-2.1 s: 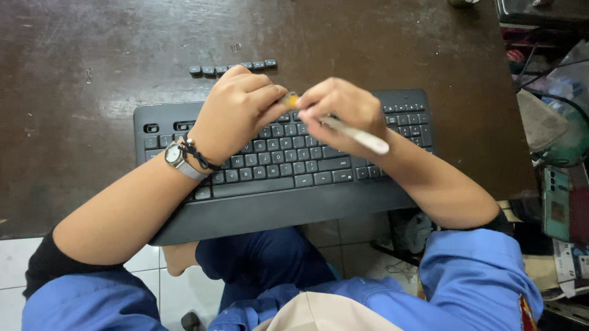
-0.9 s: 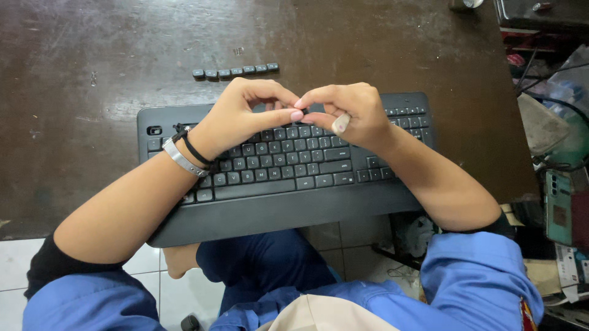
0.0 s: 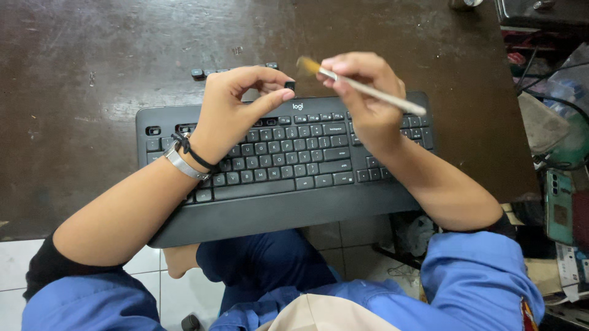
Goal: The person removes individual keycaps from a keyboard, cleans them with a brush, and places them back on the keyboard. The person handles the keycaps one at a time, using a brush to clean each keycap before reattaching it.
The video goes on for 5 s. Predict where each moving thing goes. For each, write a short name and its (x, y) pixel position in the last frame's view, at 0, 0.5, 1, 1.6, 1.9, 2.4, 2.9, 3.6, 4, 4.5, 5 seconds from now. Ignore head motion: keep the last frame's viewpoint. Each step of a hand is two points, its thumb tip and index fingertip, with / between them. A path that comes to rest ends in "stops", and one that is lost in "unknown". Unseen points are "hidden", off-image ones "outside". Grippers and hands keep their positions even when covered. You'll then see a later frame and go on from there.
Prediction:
small wooden-handled brush: (361, 87) (334, 113) (360, 100) (343, 96) (346, 97) (352, 98) (353, 98) (354, 95) (349, 96) (335, 104) (343, 104)
left hand: (293, 94)/(288, 85) (282, 88)/(283, 77) (290, 93)/(293, 76) (289, 89)/(288, 74) (290, 91)/(289, 78) (286, 87)/(282, 80) (289, 90)/(283, 83) (289, 90)/(280, 84) (290, 88)/(287, 77) (290, 84)/(291, 71) (290, 87)/(294, 68)
right hand: (337, 82)/(335, 69) (311, 103)/(308, 101) (330, 89)/(331, 86) (316, 89)/(315, 86) (318, 90)/(316, 87) (322, 88)/(317, 91) (321, 88)/(317, 87) (324, 87)/(317, 87) (320, 88)/(315, 86) (307, 99)/(302, 97) (315, 94)/(313, 88)

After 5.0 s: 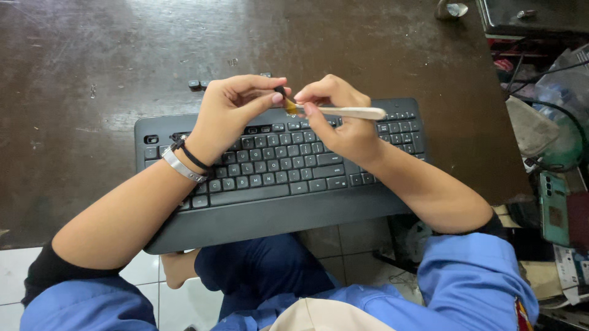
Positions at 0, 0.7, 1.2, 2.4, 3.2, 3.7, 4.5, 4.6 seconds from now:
left hand: (283, 96)/(286, 79) (281, 94)/(282, 76) (281, 94)/(283, 75) (283, 97)/(287, 77) (273, 92)/(278, 63) (276, 95)/(281, 70) stops

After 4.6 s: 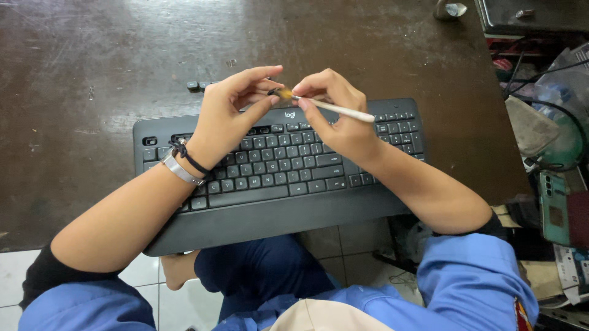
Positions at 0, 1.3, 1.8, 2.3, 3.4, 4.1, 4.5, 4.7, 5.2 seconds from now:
small wooden-handled brush: (324, 105) (322, 108) (320, 120) (323, 121) (308, 130) (317, 126) (322, 130) (322, 130) (361, 130)
black keycap: (274, 92) (274, 94) (275, 98) (274, 97) hidden (289, 110) (290, 111) (290, 113) (295, 122)
left hand: (276, 99)/(280, 67) (279, 101)/(278, 85) (274, 102)/(280, 71) (276, 102)/(285, 71) (284, 112)/(287, 71) (287, 111)/(294, 104) (288, 111)/(297, 97) (289, 116)/(295, 101) (290, 128)/(295, 110)
right hand: (302, 99)/(298, 91) (297, 103)/(294, 90) (295, 110)/(291, 100) (298, 110)/(293, 102) (292, 115)/(276, 104) (284, 117)/(286, 100) (286, 117)/(287, 100) (286, 119)/(288, 101) (379, 140)/(318, 125)

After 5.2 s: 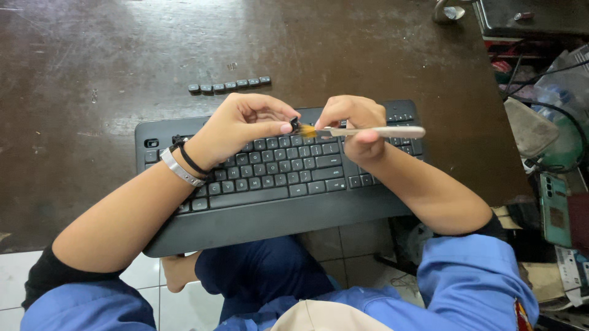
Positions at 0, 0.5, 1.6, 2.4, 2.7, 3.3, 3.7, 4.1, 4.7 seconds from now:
small wooden-handled brush: (361, 132) (350, 135) (353, 135) (333, 134) (332, 133) (354, 119) (349, 109) (354, 114) (346, 114)
black keycap: (295, 124) (294, 120) (289, 111) (287, 109) (287, 109) (290, 112) (290, 114) (289, 111) (287, 109)
left hand: (290, 130)/(295, 113) (291, 129)/(295, 112) (286, 116)/(292, 103) (292, 121)/(292, 105) (289, 117)/(289, 103) (287, 119)/(289, 107) (289, 123)/(291, 112) (288, 119)/(289, 107) (285, 115)/(287, 103)
right hand: (379, 142)/(318, 127) (347, 138)/(309, 133) (333, 116)/(308, 114) (295, 111)/(292, 109) (295, 111)/(291, 109) (364, 112)/(314, 112) (342, 98)/(314, 108) (351, 101)/(320, 109) (338, 97)/(313, 109)

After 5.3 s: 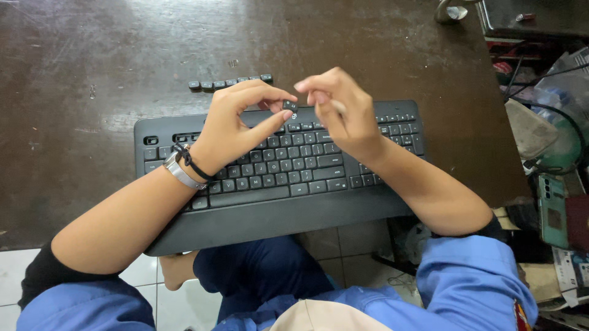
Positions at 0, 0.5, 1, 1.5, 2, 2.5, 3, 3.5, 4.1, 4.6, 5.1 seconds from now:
small wooden-handled brush: (337, 108) (326, 116) (321, 119) (321, 114) (318, 111) (314, 110) (314, 112) (316, 101) (315, 104) stops
black keycap: (290, 106) (294, 109) (288, 106) (289, 104) (287, 109) (284, 109) (282, 110) (268, 117) (269, 128) stops
left hand: (290, 112)/(291, 102) (291, 118)/(293, 109) (290, 111)/(295, 100) (288, 116)/(296, 111) (285, 112)/(288, 106) (280, 115)/(279, 114) (280, 114)/(281, 105) (266, 118)/(262, 114) (261, 131)/(259, 127) stops
right hand: (320, 97)/(302, 94) (300, 100)/(283, 92) (291, 109)/(283, 96) (293, 108)/(295, 105) (295, 104)/(298, 104) (292, 111)/(294, 106) (291, 111)/(293, 106) (296, 101)/(295, 101) (297, 102)/(296, 105) stops

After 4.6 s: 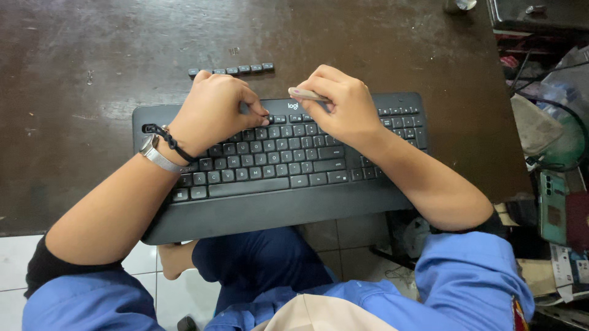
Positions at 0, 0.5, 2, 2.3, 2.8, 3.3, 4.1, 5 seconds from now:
small wooden-handled brush: (315, 97) (314, 96) (310, 105) (294, 115) (292, 104) (287, 105) (283, 106) (293, 138)
left hand: (261, 122)/(260, 118) (263, 126)/(263, 118) (261, 125)/(261, 117) (262, 123)/(260, 118) (262, 120)/(259, 116) (252, 102)/(257, 106) (259, 104)/(263, 104) (261, 92)/(255, 101)
right hand: (298, 95)/(297, 97) (298, 95)/(296, 99) (296, 105)/(292, 102) (283, 120)/(277, 110) (277, 115)/(278, 112) (271, 114)/(283, 121) (268, 106)/(272, 101) (278, 151)/(273, 144)

